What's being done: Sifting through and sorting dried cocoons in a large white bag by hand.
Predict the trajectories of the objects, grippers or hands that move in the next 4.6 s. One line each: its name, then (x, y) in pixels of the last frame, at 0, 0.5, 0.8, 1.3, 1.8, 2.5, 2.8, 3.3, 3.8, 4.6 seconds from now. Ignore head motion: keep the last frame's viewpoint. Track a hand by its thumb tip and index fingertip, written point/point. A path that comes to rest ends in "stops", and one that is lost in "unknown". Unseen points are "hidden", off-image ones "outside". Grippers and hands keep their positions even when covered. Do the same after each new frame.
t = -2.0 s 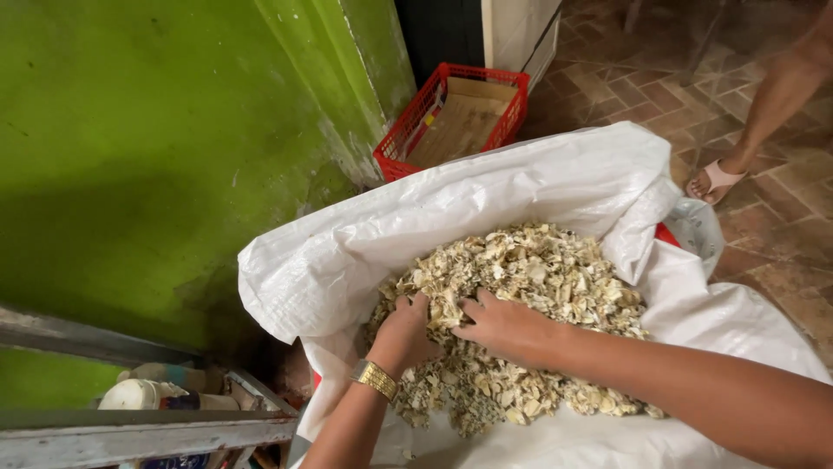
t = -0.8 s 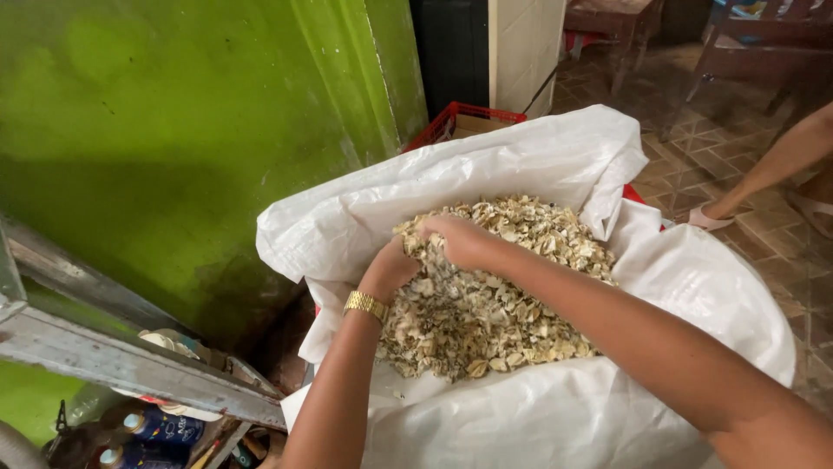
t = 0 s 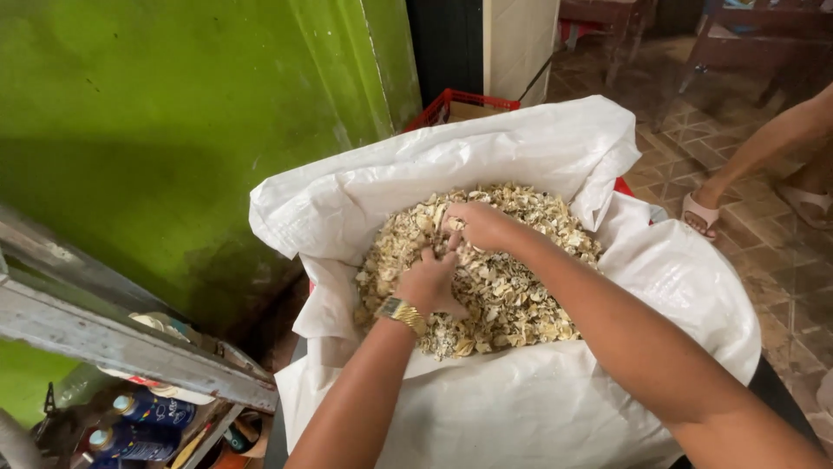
dried beige cocoons: (478, 270) (471, 280) (472, 293) (463, 267) (458, 271) (455, 265) (458, 270) (464, 270) (467, 276) (468, 283)
left hand: (466, 304)/(453, 267) (425, 281)/(416, 290) (445, 315)/(421, 281) (427, 240)/(409, 220) (422, 239)/(418, 220) (408, 198)/(408, 204) (416, 221)/(413, 221) (409, 212)/(412, 221) (410, 234)/(420, 235) (428, 259)/(408, 271)
right hand: (474, 230)/(446, 227) (450, 267)/(475, 258) (427, 284)/(455, 263) (421, 203)/(448, 203) (433, 223)/(451, 206) (443, 211)/(443, 205) (445, 228)/(446, 208) (442, 231)/(437, 241) (443, 234)/(442, 242) (442, 263)/(459, 252)

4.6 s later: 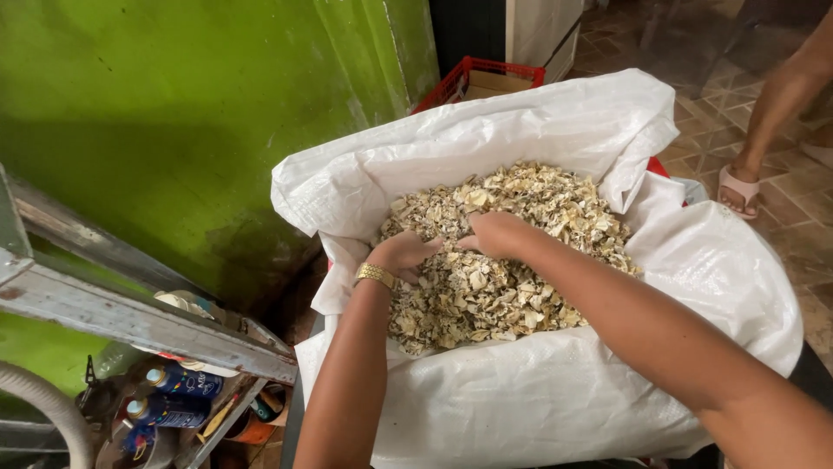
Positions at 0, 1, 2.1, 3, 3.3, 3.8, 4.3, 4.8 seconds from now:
left hand: (443, 240)/(422, 252) (436, 186)/(426, 194) (435, 181)/(454, 191) (444, 211)/(421, 206) (436, 207)/(427, 207) (434, 195)/(440, 213) (435, 214)/(428, 212) (415, 209)/(418, 215)
right hand: (458, 244)/(475, 232) (431, 235)/(441, 205) (423, 227)/(434, 199) (459, 234)/(451, 223) (450, 215)/(452, 215) (462, 227)/(447, 227) (456, 229)/(450, 224) (467, 262)/(475, 261)

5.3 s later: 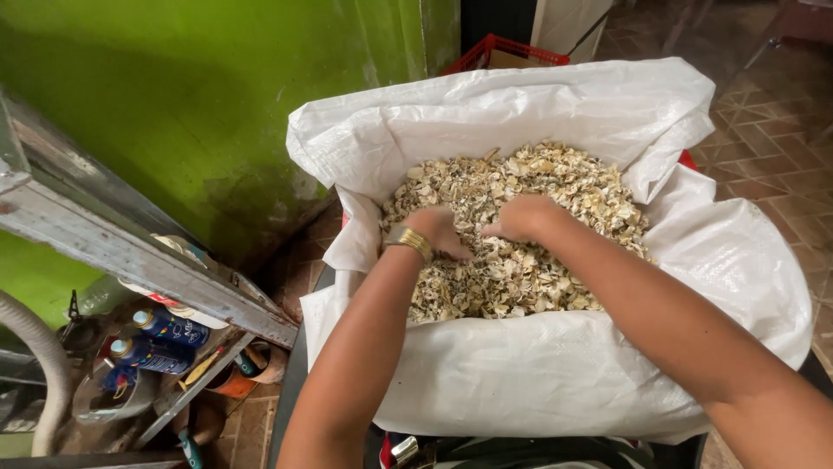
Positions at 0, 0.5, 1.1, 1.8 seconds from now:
dried beige cocoons: (495, 245) (492, 235) (491, 222) (497, 222)
left hand: (475, 259)/(448, 246) (483, 235)/(456, 213) (472, 188)/(444, 150) (477, 169)/(470, 176)
right hand: (480, 227)/(515, 236) (456, 181)/(473, 198) (454, 169)/(482, 142) (477, 161)/(475, 167)

